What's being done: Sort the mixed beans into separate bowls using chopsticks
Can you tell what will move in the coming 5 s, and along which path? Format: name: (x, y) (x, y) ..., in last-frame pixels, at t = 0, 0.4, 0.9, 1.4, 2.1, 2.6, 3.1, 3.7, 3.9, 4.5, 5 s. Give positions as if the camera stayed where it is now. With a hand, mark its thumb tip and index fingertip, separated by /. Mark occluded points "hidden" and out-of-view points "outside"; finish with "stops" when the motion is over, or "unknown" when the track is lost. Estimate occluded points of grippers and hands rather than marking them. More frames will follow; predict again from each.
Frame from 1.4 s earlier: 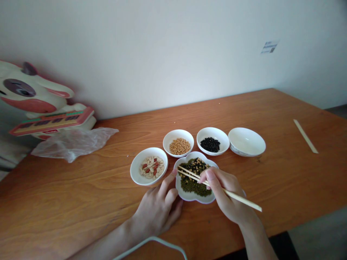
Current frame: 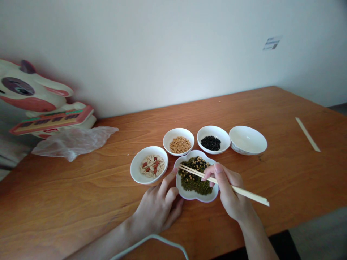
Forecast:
pair of wooden chopsticks: (224, 184) (230, 189) (229, 189) (234, 187) (232, 176) (242, 182) (236, 186) (236, 185) (239, 186) (241, 190) (235, 188)
right hand: (215, 169)/(206, 181) (226, 170)/(212, 188) (225, 170)/(211, 189) (237, 167)/(215, 186) (238, 157)/(214, 168) (245, 159)/(222, 173) (235, 166)/(216, 180) (237, 165)/(215, 179) (242, 166)/(216, 179) (243, 167)/(219, 182) (235, 168)/(216, 183)

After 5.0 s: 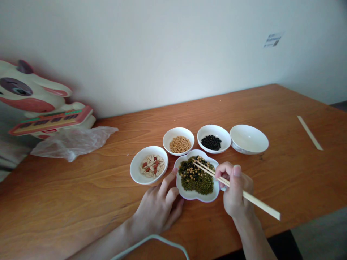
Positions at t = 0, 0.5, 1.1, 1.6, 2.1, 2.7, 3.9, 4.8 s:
pair of wooden chopsticks: (236, 188) (238, 188) (235, 186) (235, 187) (234, 185) (236, 187) (238, 198) (230, 190)
right hand: (236, 167)/(217, 183) (241, 167)/(217, 182) (235, 166)/(215, 179) (236, 166)/(215, 179) (233, 165)/(215, 178) (238, 166)/(216, 178) (238, 176)/(214, 185) (229, 169)/(211, 179)

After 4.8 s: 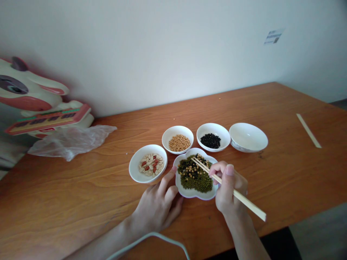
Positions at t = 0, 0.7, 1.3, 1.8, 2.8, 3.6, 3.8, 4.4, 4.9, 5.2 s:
pair of wooden chopsticks: (229, 188) (230, 190) (231, 190) (231, 189) (236, 194) (258, 204) (243, 223) (247, 204) (238, 188) (235, 184)
left hand: (177, 196)/(178, 191) (177, 196)/(178, 191) (177, 196)/(178, 191) (177, 196)/(178, 191) (177, 196)/(179, 191) (183, 208)/(178, 213) (183, 211)/(179, 212) (181, 196)/(177, 204) (191, 249)/(209, 247) (194, 253)/(209, 230)
right hand: (228, 167)/(210, 178) (232, 170)/(212, 181) (232, 170)/(212, 181) (232, 168)/(210, 179) (246, 177)/(216, 179) (271, 184)/(246, 199) (264, 203)/(239, 224) (267, 204)/(238, 200) (238, 176)/(222, 183) (234, 171)/(219, 179)

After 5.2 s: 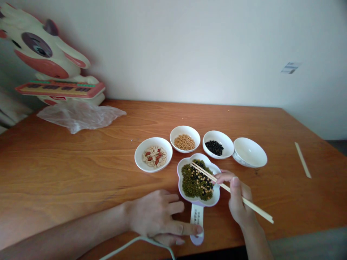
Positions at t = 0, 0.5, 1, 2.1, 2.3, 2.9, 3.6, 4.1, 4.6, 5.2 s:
pair of wooden chopsticks: (232, 192) (242, 215) (259, 216) (257, 212) (256, 211) (256, 212) (264, 219) (265, 219) (266, 220) (264, 229)
flower-shaped dish with handle, holding mixed beans: (199, 181) (203, 182) (206, 180) (205, 180) (205, 180) (205, 180) (207, 178) (205, 180) (203, 180) (202, 180)
left hand: (182, 246)/(200, 228) (184, 241)/(196, 208) (177, 197)/(188, 185) (178, 197)/(192, 185) (179, 197)/(193, 185) (181, 197)/(192, 185) (188, 196)/(192, 184) (183, 207)/(192, 190) (181, 200)/(190, 188) (180, 200)/(189, 188)
right hand: (233, 180)/(218, 184) (244, 200)/(224, 197) (273, 205)/(242, 201) (280, 210)/(238, 196) (280, 207)/(238, 199) (274, 202)/(239, 200) (281, 207)/(244, 204) (276, 204)/(243, 206) (271, 207)/(239, 203) (277, 227)/(236, 209)

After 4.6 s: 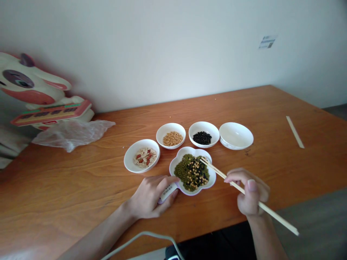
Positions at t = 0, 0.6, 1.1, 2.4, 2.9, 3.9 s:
pair of wooden chopsticks: (249, 196) (247, 204) (240, 204) (244, 205) (243, 202) (246, 178)
left hand: (173, 193)/(179, 181) (172, 193)/(179, 180) (172, 194)/(179, 181) (175, 215)/(188, 190) (174, 214)/(188, 190) (170, 204)/(186, 189)
right hand: (251, 182)/(226, 185) (256, 200)/(224, 191) (242, 198)/(221, 194) (261, 197)/(226, 192) (253, 189)/(223, 190) (261, 168)/(231, 168)

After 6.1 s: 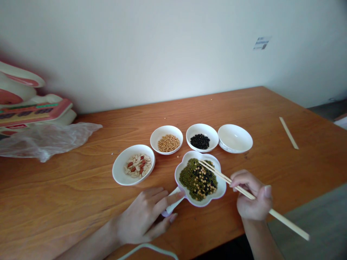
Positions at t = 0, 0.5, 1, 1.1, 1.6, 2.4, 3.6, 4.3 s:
pair of wooden chopsticks: (254, 199) (256, 200) (259, 200) (261, 200) (264, 203) (259, 202) (259, 198) (254, 198)
flower-shaped dish with handle, holding mixed beans: (200, 179) (200, 180) (208, 181) (209, 182) (208, 182) (209, 181) (209, 181) (197, 187)
left hand: (171, 214)/(184, 193) (169, 211)/(183, 195) (171, 209)/(182, 182) (171, 208)/(183, 181) (180, 176)/(184, 158) (170, 184)/(179, 177) (176, 195)/(175, 199) (181, 249)/(193, 215)
right hand: (270, 187)/(232, 190) (270, 186)/(233, 188) (274, 188)/(236, 189) (277, 188)/(238, 189) (272, 186)/(239, 192) (265, 186)/(236, 193) (262, 180)/(237, 189) (269, 186)/(234, 191)

